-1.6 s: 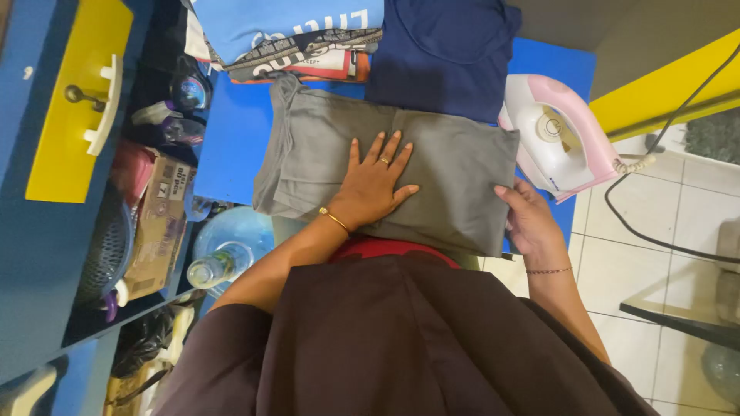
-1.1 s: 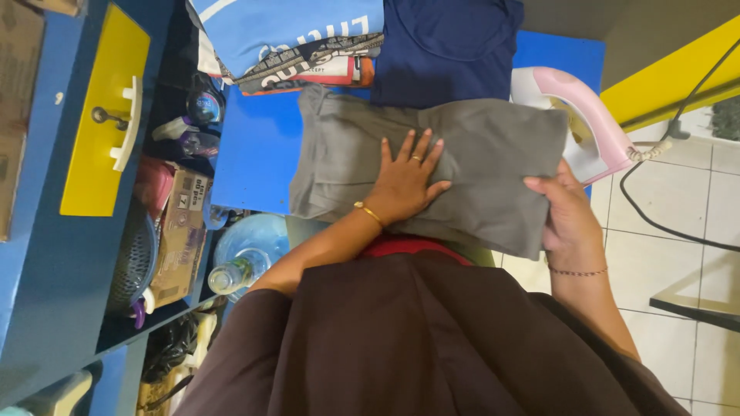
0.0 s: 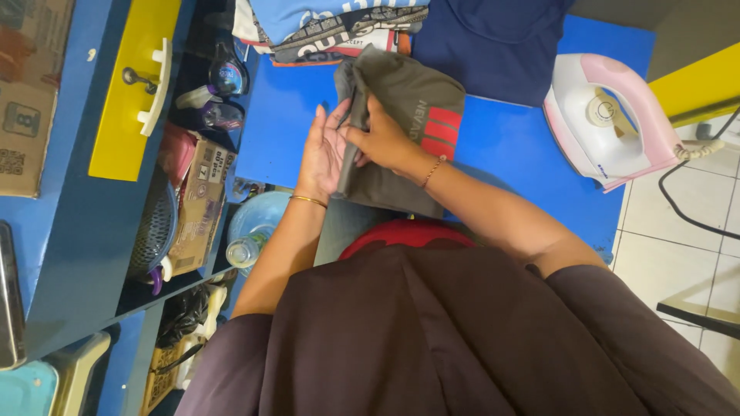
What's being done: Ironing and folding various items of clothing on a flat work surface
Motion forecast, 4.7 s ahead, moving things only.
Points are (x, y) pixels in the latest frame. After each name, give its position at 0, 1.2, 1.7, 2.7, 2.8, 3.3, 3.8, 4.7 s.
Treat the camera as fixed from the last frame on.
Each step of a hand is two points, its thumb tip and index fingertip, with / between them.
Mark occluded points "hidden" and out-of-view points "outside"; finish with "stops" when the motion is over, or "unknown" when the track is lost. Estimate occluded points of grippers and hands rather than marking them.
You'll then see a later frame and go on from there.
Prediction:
grey T-shirt with red print: (401, 129) (427, 145) (444, 155) (439, 157) stops
left hand: (317, 109)/(350, 100) (505, 181)/(509, 124) (434, 169)/(434, 137) (472, 167)/(473, 132) (473, 167)/(464, 139) (470, 164)/(470, 119) (440, 184)/(458, 126) (438, 187)/(452, 133)
right hand: (343, 130)/(362, 94) (497, 119)/(526, 113) (561, 168)/(576, 136) (473, 161)/(482, 132) (499, 145)/(506, 126) (523, 116)/(523, 116) (494, 114)/(495, 98) (506, 133)/(515, 114)

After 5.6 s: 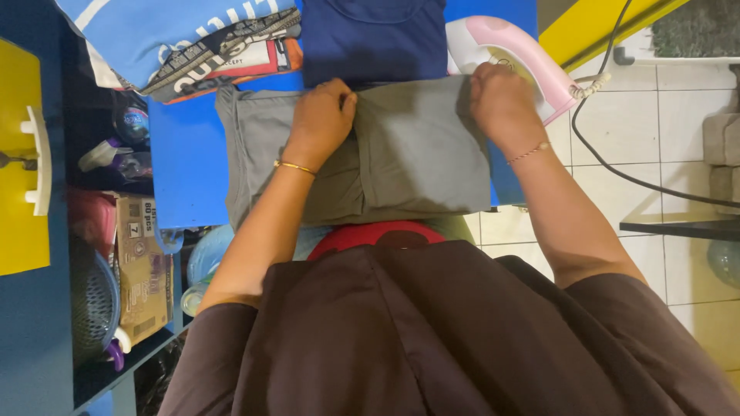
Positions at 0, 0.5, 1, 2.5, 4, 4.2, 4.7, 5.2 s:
pink and white electric iron: (511, 67) (511, 67) (511, 67) (511, 67) (453, 127) (439, 109) (424, 157) (464, 144)
left hand: (352, 99)/(348, 101) (392, 166)/(387, 133) (383, 207)/(381, 137) (388, 156)/(376, 120) (350, 98)/(351, 97) (342, 99)/(341, 93) (344, 107)/(346, 101) (342, 107)/(345, 98)
right hand: (479, 82)/(482, 88) (421, 142)/(427, 111) (411, 169)/(415, 131) (410, 131)/(410, 102) (422, 122)/(443, 101) (405, 96)/(423, 81) (394, 172)/(400, 143) (433, 144)/(447, 123)

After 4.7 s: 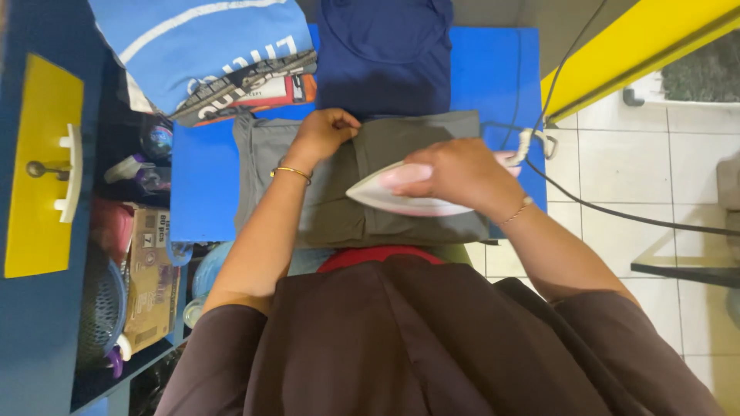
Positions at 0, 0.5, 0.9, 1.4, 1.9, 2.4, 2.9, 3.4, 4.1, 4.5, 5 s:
pink and white electric iron: (425, 185) (464, 175) (421, 200) (449, 195) (468, 169) (409, 172) (448, 184) (428, 151) (432, 148) (454, 198) (460, 190)
left hand: (355, 133)/(358, 127) (353, 133)/(357, 125) (351, 131)/(355, 124) (353, 131)/(357, 124) (352, 131)/(355, 123) (354, 127)/(356, 123) (353, 128)/(355, 124) (352, 128)/(353, 121) (355, 125)/(355, 123) (355, 121)/(358, 118) (384, 176)/(374, 143)
right hand: (397, 198)/(405, 170) (435, 173)/(450, 153) (396, 224)/(401, 194) (430, 200)/(444, 174) (435, 164)/(457, 145) (380, 178)/(403, 163) (427, 191)/(441, 167) (399, 149)/(412, 131) (401, 138)/(421, 123) (432, 201)/(441, 178) (440, 191)/(457, 163)

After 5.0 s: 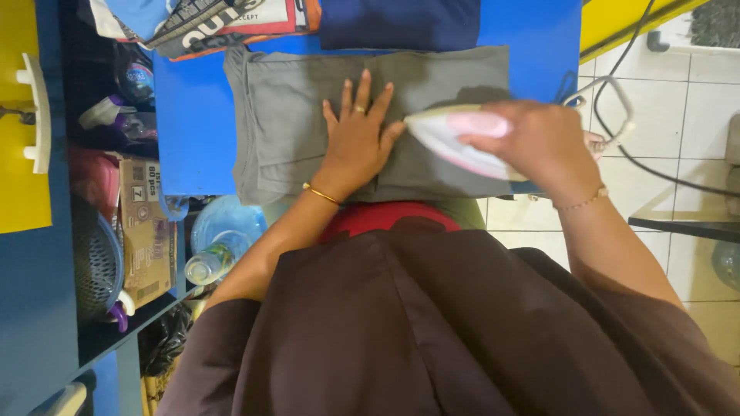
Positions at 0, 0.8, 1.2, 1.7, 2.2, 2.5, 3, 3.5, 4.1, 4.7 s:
grey T-shirt with red print: (370, 125) (370, 125) (370, 125) (375, 130) (377, 129) (374, 129) (378, 130) (379, 132) (362, 129) (330, 117)
pink and white electric iron: (486, 141) (567, 81) (544, 2) (554, 4) stops
left hand: (401, 124)/(389, 86) (404, 137)/(387, 94) (405, 139)/(389, 94) (406, 139)/(390, 97) (405, 141)/(390, 97) (406, 140)/(389, 96) (407, 140)/(389, 97) (406, 142)/(388, 99) (322, 109)/(314, 77) (240, 111)/(258, 94)
right hand: (465, 142)/(485, 110) (554, 33)/(580, 45) outside (425, 122)/(441, 84) (443, 119)/(467, 81) (435, 120)/(457, 83) (492, 139)/(527, 107) (487, 138)/(495, 118) (415, 125)/(427, 83) (256, 132)/(282, 84)

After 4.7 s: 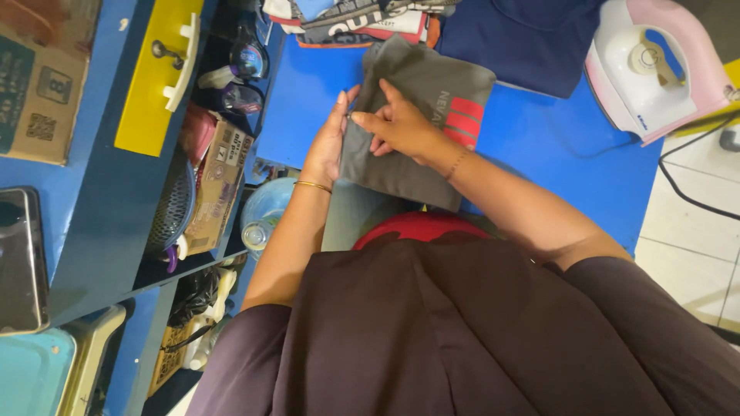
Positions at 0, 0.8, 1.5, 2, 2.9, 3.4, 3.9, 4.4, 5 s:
grey T-shirt with red print: (416, 125) (451, 136) (455, 139) (547, 20) (477, 103) (481, 95) (430, 114) (436, 138) (456, 139)
left hand: (345, 98)/(358, 90) (417, 107)/(407, 82) (437, 74)/(424, 72) (460, 18)/outside (404, 160)/(411, 148) (401, 161)/(410, 137) (349, 87)/(351, 32) (395, 156)/(396, 117) (399, 91)/(395, 60)
right hand: (356, 119)/(384, 85) (478, 127)/(490, 100) (520, 91)/(517, 100) (630, 27)/(660, 18) (501, 170)/(497, 160) (500, 174)/(504, 158) (464, 186)/(459, 172) (484, 165)/(496, 157) (516, 128)/(537, 92)

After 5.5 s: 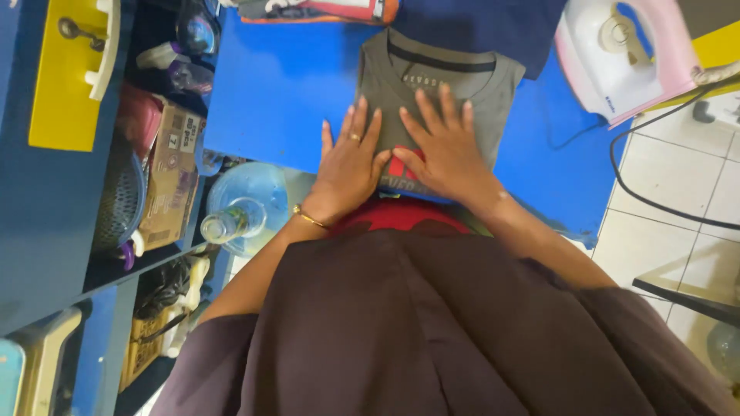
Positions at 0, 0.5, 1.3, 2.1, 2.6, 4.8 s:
left hand: (387, 153)/(380, 114) (383, 157)/(371, 121) (359, 157)/(364, 140) (416, 146)/(398, 102) (401, 131)/(391, 93) (375, 150)/(371, 115)
right hand: (395, 153)/(402, 113) (387, 87)/(382, 70) (360, 39)/(374, 44) (422, 144)/(447, 94) (468, 110)/(491, 75) unknown

